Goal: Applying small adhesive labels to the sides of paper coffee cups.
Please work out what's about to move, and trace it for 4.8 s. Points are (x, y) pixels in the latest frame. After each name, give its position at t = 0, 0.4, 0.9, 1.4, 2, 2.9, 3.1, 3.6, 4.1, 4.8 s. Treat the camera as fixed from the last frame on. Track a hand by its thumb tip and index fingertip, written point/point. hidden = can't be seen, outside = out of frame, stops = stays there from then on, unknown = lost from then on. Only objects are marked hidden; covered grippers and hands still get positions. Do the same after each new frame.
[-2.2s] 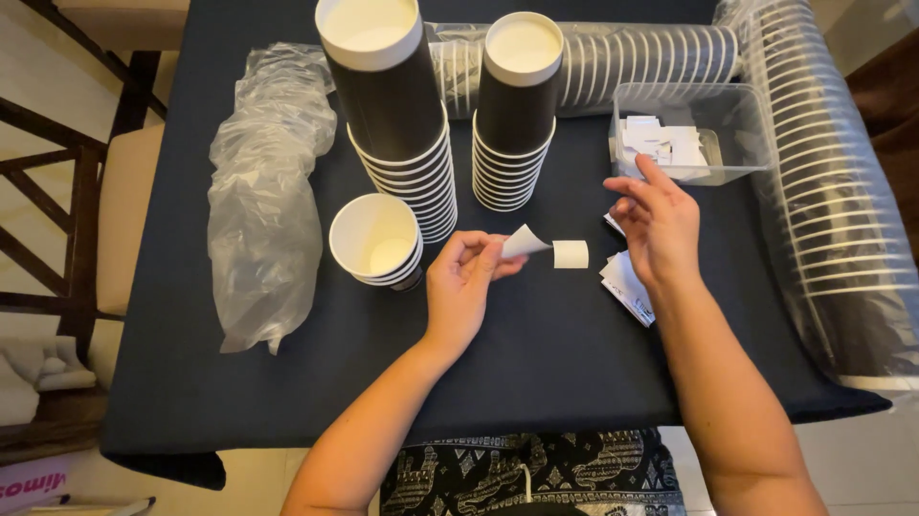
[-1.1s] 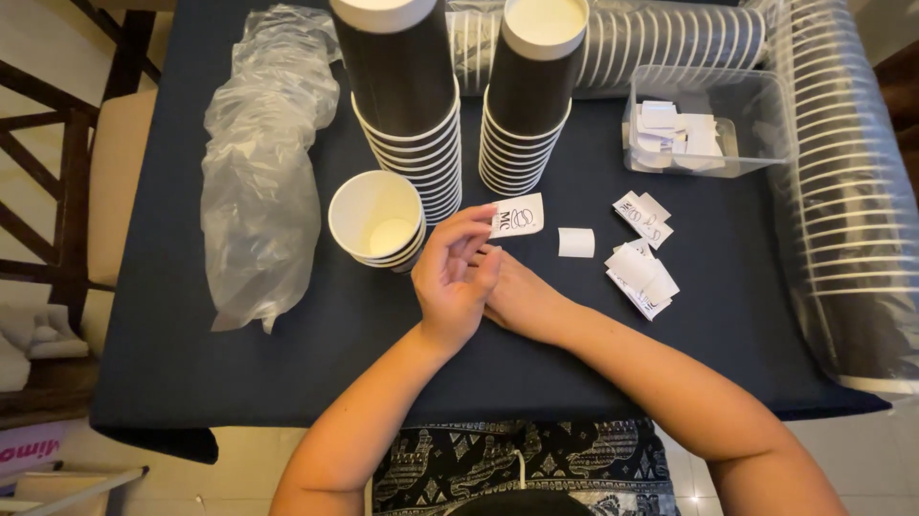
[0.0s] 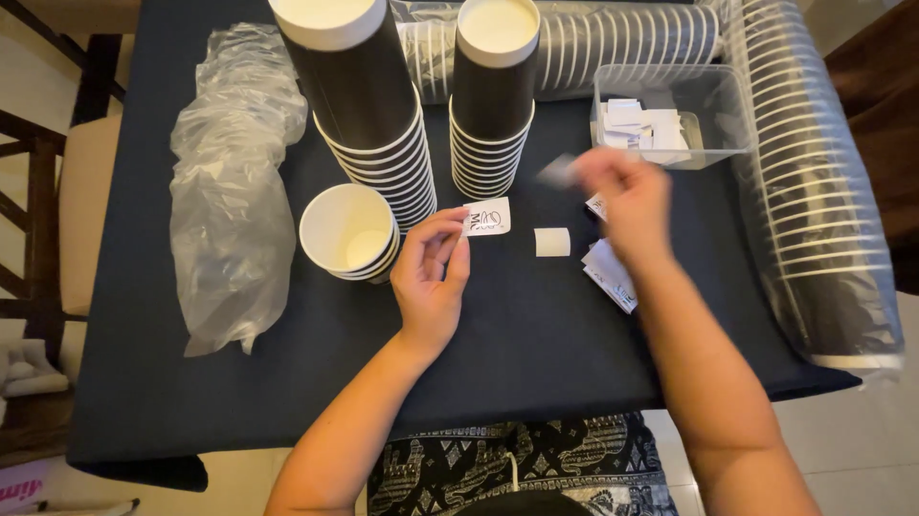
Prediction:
white MC logo sticker: (487, 218) (494, 223) (499, 224) (518, 235) outside (500, 262) (545, 207) (565, 206) (527, 241) (516, 249)
black paper cup: (495, 69) (495, 69) (495, 69) (495, 69) (495, 69) (493, 213) (489, 223) (491, 232) (508, 236) (506, 237)
white sticker backing paper: (560, 172) (657, 119) hidden hidden hidden hidden hidden hidden hidden hidden
left hand: (466, 241)/(460, 230) (474, 244)/(466, 233) (480, 245)/(472, 233) (507, 261)/(498, 247) (513, 185)/(429, 140) (458, 200)/(517, 207) (481, 212)/(497, 206) (485, 227)/(504, 212) (528, 257)/(489, 204) (535, 275)/(491, 207)
right hand: (582, 162)/(579, 168) (667, 124)/(664, 125) (625, 145)/(635, 112) (524, 229)/(524, 220) (435, 93)/outside (478, 309)/(507, 277) (529, 260)/(558, 209) (569, 196)/(577, 186) (526, 233)/(526, 218) (520, 241)/(512, 228)

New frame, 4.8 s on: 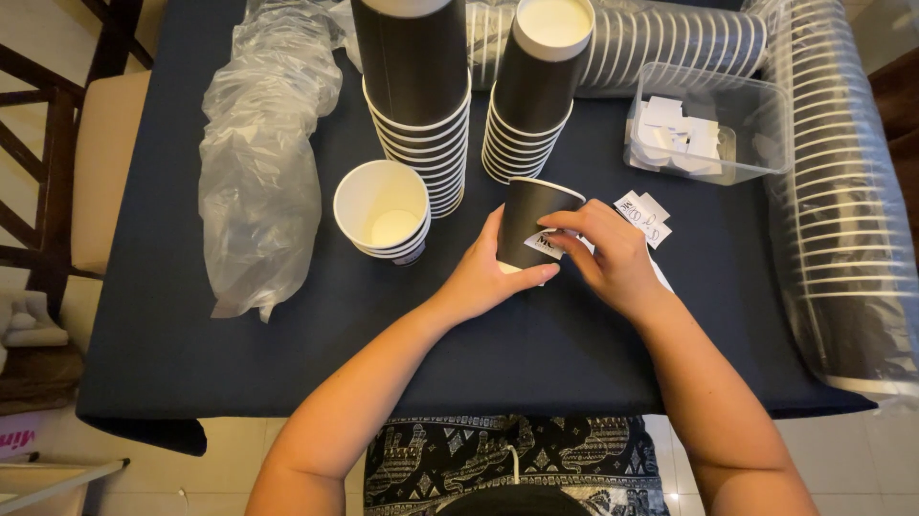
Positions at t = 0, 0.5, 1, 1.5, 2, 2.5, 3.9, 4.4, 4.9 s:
white MC logo sticker: (547, 242) (548, 246) (570, 237) (547, 244) (546, 243) (548, 243) (381, 247) hidden hidden
black paper cup: (537, 229) (538, 230) (539, 232) (537, 229) (540, 230) (542, 240) (312, 266) (365, 180) (382, 197)
left hand: (565, 271)/(523, 198) (560, 272)/(521, 202) (558, 272)/(524, 205) (559, 271)/(523, 204) (547, 252)/(522, 205) (543, 259)/(530, 216) (451, 280)/(299, 268) (437, 189)/(295, 178) (449, 229)/(365, 231)
right hand: (552, 235)/(546, 221) (555, 235)/(547, 226) (576, 223)/(568, 210) (555, 233)/(547, 219) (544, 235)/(541, 215) (562, 218)/(593, 202) (563, 251)/(555, 216) (563, 250)/(565, 222) (567, 223)/(572, 223)

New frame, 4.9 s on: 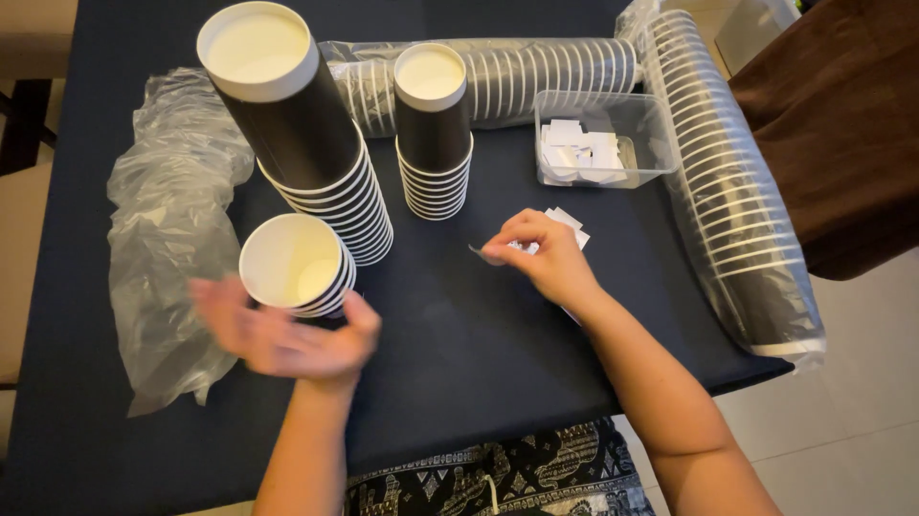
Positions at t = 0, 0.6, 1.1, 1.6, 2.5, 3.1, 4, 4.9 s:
white MC logo sticker: (484, 254) (456, 245) (448, 250) (440, 256) (438, 259) (438, 259) (458, 263) (447, 261)
left hand: (357, 285)/(266, 305) (455, 271)/(446, 238) (444, 271)/(420, 228) (462, 276)/(453, 257) (460, 276)/(450, 259) (461, 276)/(450, 260) (465, 278)/(461, 261) (456, 277)/(451, 265)
right hand: (487, 252)/(491, 251) (472, 265)/(468, 256) (476, 260)/(479, 244) (469, 269)/(467, 265) (468, 274)/(466, 272) (467, 275)/(464, 273) (467, 274)/(470, 272) (470, 269)/(468, 263)

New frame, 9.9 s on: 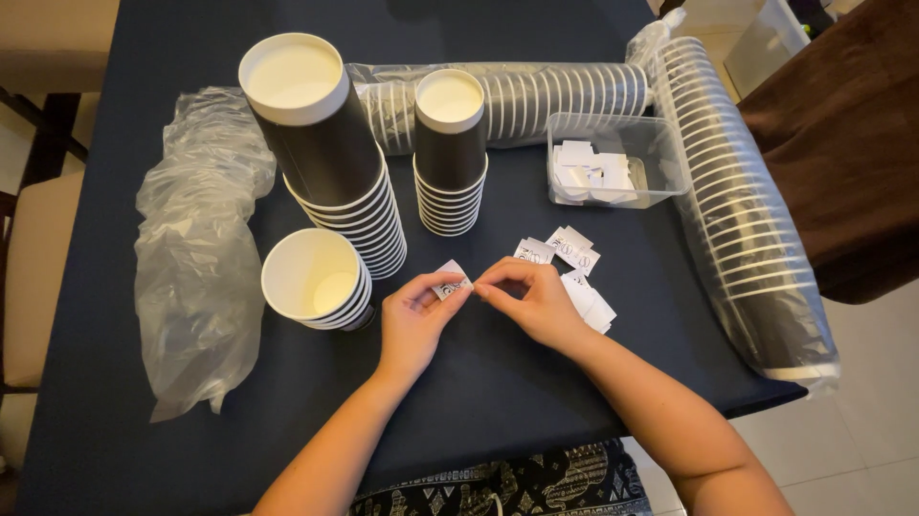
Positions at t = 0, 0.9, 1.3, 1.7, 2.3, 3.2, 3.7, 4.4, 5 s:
white MC logo sticker: (449, 281) (467, 277) (461, 273) (477, 278) (528, 74) (688, 54) (528, 281) (513, 263) (519, 261)
black paper cup: (449, 130) (449, 130) (449, 130) (449, 130) (449, 130) (549, 111) (464, 269) (473, 283) (473, 270)
white sticker backing paper: hidden (482, 270) (571, 157) hidden hidden hidden hidden hidden hidden
left hand: (468, 293)/(459, 278) (443, 276)/(443, 281) (435, 274)/(440, 276) (471, 294)/(455, 287) (469, 290)/(440, 259) (486, 198)/(415, 147) (444, 276)/(462, 250) (432, 263)/(465, 258) (477, 280)/(445, 245)
right hand: (477, 292)/(474, 288) (493, 273)/(494, 271) (581, 187)/(573, 175) (497, 259)/(479, 260) (489, 186)/(551, 88) (507, 158)/(738, 60) (472, 323)/(557, 276) (516, 270)/(522, 257) (527, 268)/(525, 216)

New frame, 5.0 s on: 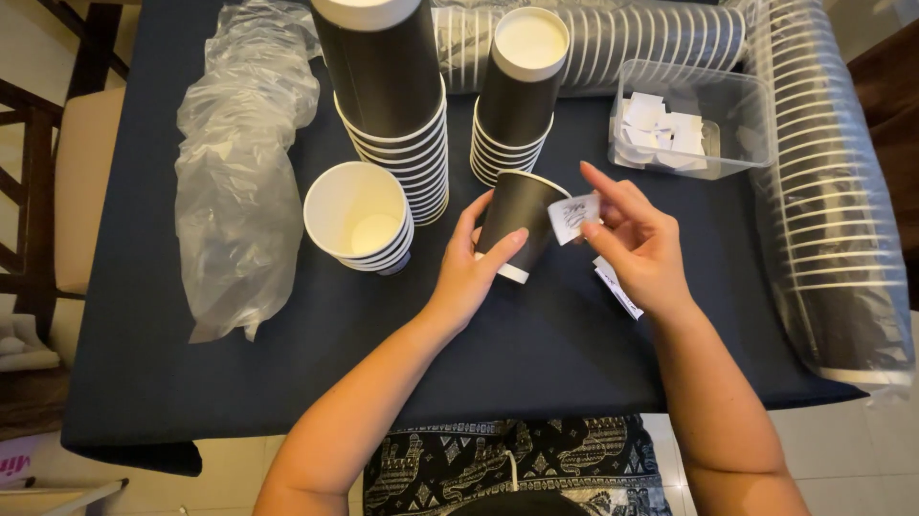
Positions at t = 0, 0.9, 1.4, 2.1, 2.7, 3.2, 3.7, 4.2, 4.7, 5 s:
white MC logo sticker: (574, 216) (583, 241) (558, 262) (553, 265) (550, 250) (543, 230) (558, 255) hidden hidden hidden
black paper cup: (518, 224) (530, 242) (526, 247) (529, 248) (541, 243) (528, 221) (554, 221) (583, 195) (360, 201) (360, 201)
left hand: (526, 233)/(493, 194) (521, 225)/(514, 201) (524, 230)/(522, 204) (553, 273)/(529, 209) (548, 262)/(528, 203) (535, 246)/(511, 184) (552, 261)/(534, 193) (541, 259)/(488, 185) (533, 252)/(517, 208) (518, 245)/(501, 193)
right hand: (583, 225)/(589, 167) (587, 242)/(586, 227) (563, 247)/(548, 224) (556, 255)/(559, 200) (549, 239)/(570, 178) (552, 235)/(576, 174) (553, 246)/(602, 154) (542, 256)/(713, 168) (321, 287)/(374, 151) (539, 175)/(538, 165)

